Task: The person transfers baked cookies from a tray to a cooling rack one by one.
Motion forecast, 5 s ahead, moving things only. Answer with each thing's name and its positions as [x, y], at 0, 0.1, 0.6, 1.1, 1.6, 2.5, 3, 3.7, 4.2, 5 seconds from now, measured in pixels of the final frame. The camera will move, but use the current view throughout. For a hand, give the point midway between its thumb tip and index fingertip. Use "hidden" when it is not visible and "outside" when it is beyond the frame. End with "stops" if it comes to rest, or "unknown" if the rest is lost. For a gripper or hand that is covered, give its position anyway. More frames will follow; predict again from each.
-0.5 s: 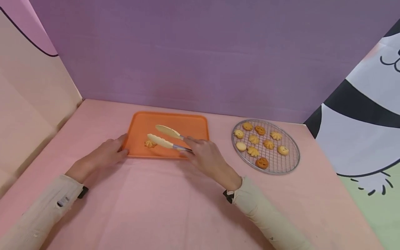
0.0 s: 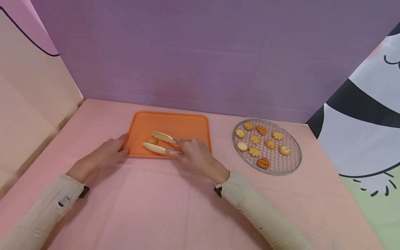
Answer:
metal tongs with cream tips: [168, 146] [168, 146] [182, 146] [201, 155] [228, 157] [283, 165] [295, 169] [295, 170] [298, 170] [254, 179]
golden flower-shaped cookie: [152, 142] [153, 140] [165, 139] [181, 145] [208, 145] [265, 148] [279, 152] [280, 157] [279, 158] [277, 160]
right hand: [183, 149] [183, 149] [197, 150] [216, 159] [241, 164] [293, 175] [305, 176] [305, 178] [306, 176] [264, 180]

